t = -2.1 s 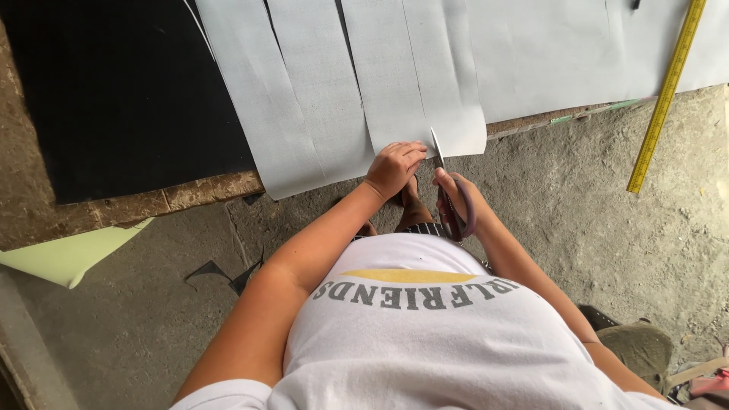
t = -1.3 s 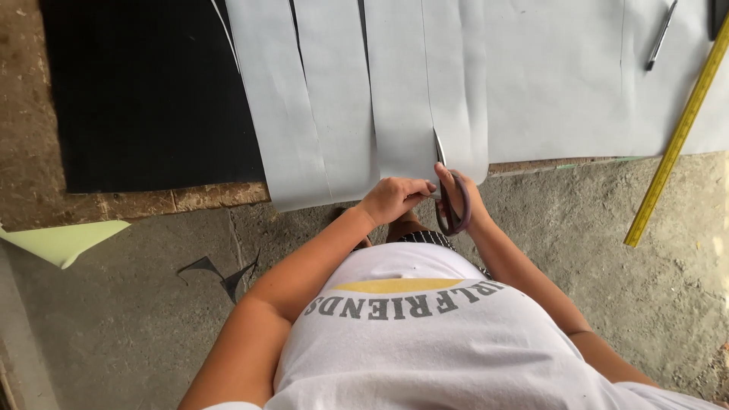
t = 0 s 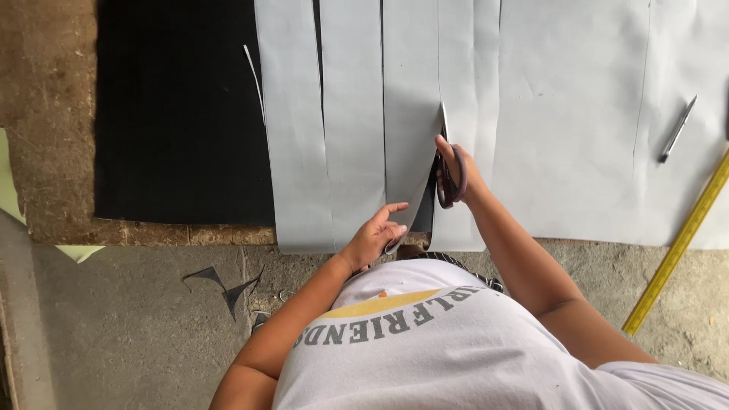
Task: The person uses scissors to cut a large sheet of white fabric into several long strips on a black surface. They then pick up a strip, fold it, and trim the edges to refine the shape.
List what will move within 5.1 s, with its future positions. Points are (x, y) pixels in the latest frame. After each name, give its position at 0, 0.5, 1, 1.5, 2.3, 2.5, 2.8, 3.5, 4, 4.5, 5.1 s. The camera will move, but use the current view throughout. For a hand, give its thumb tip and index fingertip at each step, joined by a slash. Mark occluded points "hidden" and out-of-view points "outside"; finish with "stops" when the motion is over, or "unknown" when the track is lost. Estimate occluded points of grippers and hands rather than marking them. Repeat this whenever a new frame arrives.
scissors with maroon handles: (445, 154) (443, 125) (442, 64) outside (545, 7) stops
long white fabric strip: (411, 102) (412, 69) (410, 60) (404, 41) (415, 61) (418, 92) (466, 85) (448, 143) (474, 116) (469, 112) (359, 117)
long white fabric strip: (470, 97) (470, 97) (470, 97) (470, 97) (470, 97) (470, 97) (470, 97) (470, 97) (470, 97) (478, 98) (346, 109)
left hand: (399, 229)/(404, 207) (386, 201)/(401, 193) (359, 206)/(378, 194) (351, 205)/(373, 199) (406, 125)/(456, 144) (502, 156)/(530, 182) (517, 195)/(525, 212) (421, 100)/(397, 86) (453, 46)/(422, 25) (462, 63)/(450, 56) (347, 50)/(316, 28)
right hand: (438, 136)/(437, 157) (434, 108)/(433, 131) (430, 45)/(431, 72) outside (463, 77)/(443, 122) (421, 104)/(428, 89) (479, 111)/(485, 86) (477, 177)/(483, 158) (487, 180)/(504, 166) (459, 185)/(476, 181) (379, 198)/(398, 192)

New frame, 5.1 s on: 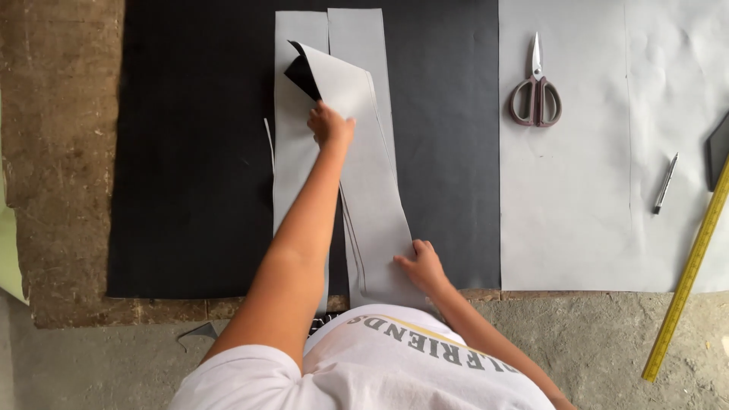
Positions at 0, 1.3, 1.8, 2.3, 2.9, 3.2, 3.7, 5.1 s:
scissors with maroon handles: (535, 82) (535, 82) (535, 82) (520, 84) (502, 85) (490, 79) (562, 166) outside
long white fabric strip: (368, 182) (321, 188) (284, 152) (294, 148) (255, 186) stops
long white fabric strip: (363, 186) (293, 212) hidden hidden hidden hidden hidden hidden
long white fabric strip: (374, 97) (314, 190) hidden hidden hidden hidden hidden hidden
left hand: (352, 119)/(322, 101) (288, 86)/(278, 74) (259, 60)/(242, 36) (338, 223)/(318, 193) (389, 224)/(378, 206) (403, 228)/(393, 211) (408, 222)/(403, 203) (602, 275)/(609, 264)
right hand: (392, 259)/(409, 251) (335, 272)/(334, 254) (318, 293)/(314, 277) (418, 257)/(426, 241) (476, 115)/(491, 107) (472, 107)/(492, 76) (544, 191)/(567, 175) (703, 246)/(696, 231)

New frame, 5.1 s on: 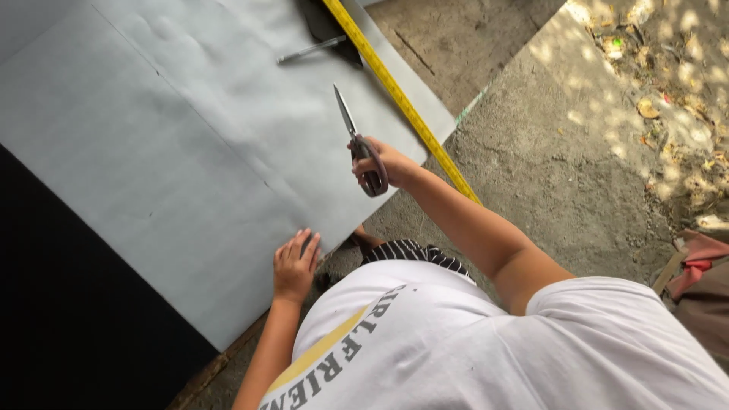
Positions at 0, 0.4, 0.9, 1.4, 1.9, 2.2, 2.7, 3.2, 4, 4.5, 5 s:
scissors with maroon handles: (358, 142) (356, 282) (349, 312) (345, 320) (338, 308) (338, 305) (330, 297) (323, 264) (311, 264) (287, 272) (265, 262)
wide white fabric panel with black reverse: (131, 159) (131, 159) (191, 234) (186, 241) (190, 243) (194, 243) (189, 245) (155, 253) (138, 226) (164, 249) (150, 256)
left hand: (322, 250)/(320, 235) (332, 246)/(321, 230) (322, 230)/(318, 222) (310, 225)/(311, 221) (329, 242)/(317, 228) (323, 242)/(323, 243) (324, 244)/(325, 243) (323, 252)/(322, 251) (310, 254)/(308, 251) (312, 258)/(310, 259) (307, 262)/(304, 265)
right hand: (354, 170)/(352, 153) (369, 263)/(373, 266) (370, 277)/(362, 277) (361, 274)/(358, 281) (350, 267)/(351, 268) (346, 270)/(351, 270) (338, 269)/(345, 264) (332, 244)/(336, 243) (312, 253)/(315, 250) (296, 237)/(309, 238) (282, 231)/(297, 229)

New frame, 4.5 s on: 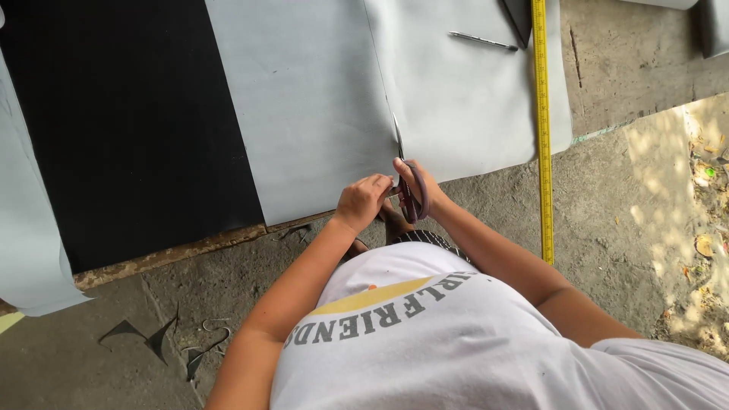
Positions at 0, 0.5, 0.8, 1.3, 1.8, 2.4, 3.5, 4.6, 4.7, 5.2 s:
scissors with maroon handles: (404, 169) (396, 150) (392, 132) (380, 97) (369, 48) outside outside outside outside outside
wide white fabric panel with black reverse: (305, 91) (301, 89) (297, 84) (287, 64) (272, 18) (265, 6) (276, 5) (290, 75) stops
left hand: (391, 186)/(388, 186) (387, 187)/(382, 188) (382, 188)/(378, 187) (367, 188)/(364, 187) (334, 189)/(335, 185) (319, 190)/(322, 191) (303, 208)/(303, 204) (365, 200)/(359, 197) stops
right hand: (395, 158)/(396, 169) (386, 145)/(392, 154) (382, 126)/(387, 138) (366, 89)/(375, 106) (354, 42)/(365, 63) outside outside outside outside outside

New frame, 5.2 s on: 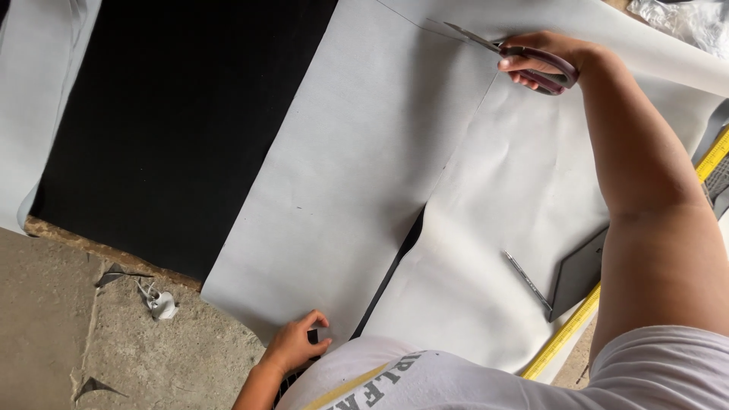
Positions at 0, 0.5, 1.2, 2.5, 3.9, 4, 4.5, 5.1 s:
scissors with maroon handles: (510, 54) (481, 34) (441, 15) (387, 19) (429, 183) stops
wide white fabric panel with black reverse: (351, 177) (351, 175) (350, 169) (357, 164) (130, 324) (132, 326) outside outside
left hand: (329, 341)/(325, 330) (329, 335)/(325, 328) (327, 337)/(325, 329) (330, 336)/(327, 331) (52, 337)/(99, 290) (105, 351)/(138, 305) outside outside
right hand: (498, 66)/(508, 74) (471, 48)/(487, 47) (433, 32)/(447, 34) (380, 37)/(404, 12) outside/(46, 407) (62, 398)/(61, 391) outside outside

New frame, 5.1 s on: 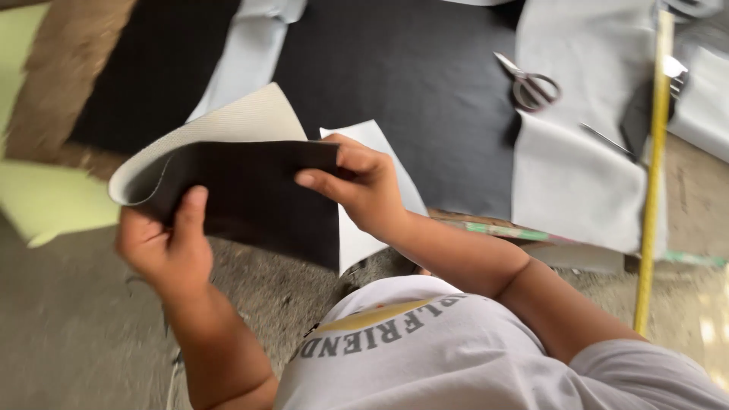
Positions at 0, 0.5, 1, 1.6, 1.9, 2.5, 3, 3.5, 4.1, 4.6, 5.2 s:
scissors with maroon handles: (524, 80) (524, 80) (524, 80) (524, 80) (524, 80) (517, 86) (459, 93) (410, 127) (378, 70) (600, 146) (570, 123)
wide white fabric panel with black reverse: (285, 205) (248, 267) (303, 220) (346, 182) (360, 159) (402, 140) (408, 132) (363, 151) (360, 159) (381, 152) (492, 123)
left hand: (200, 193)/(173, 182) (184, 229)/(167, 218) (238, 205)/(226, 190) (273, 141)/(272, 135) (306, 103)/(308, 102) (375, 100)/(374, 95) (410, 78)/(407, 79) (372, 102)/(371, 101) (346, 176)/(343, 153) (216, 122)/(225, 121) (469, 172)/(472, 154)
right hand: (303, 179)/(330, 186) (321, 193)/(329, 208) (368, 157)/(383, 158) (405, 121)/(425, 123) (411, 163)/(426, 154) (515, 115)/(528, 95) (446, 129)/(447, 97) (399, 165)/(414, 130) (364, 116)/(367, 91) (571, 192)/(561, 156) (519, 144)/(513, 126)

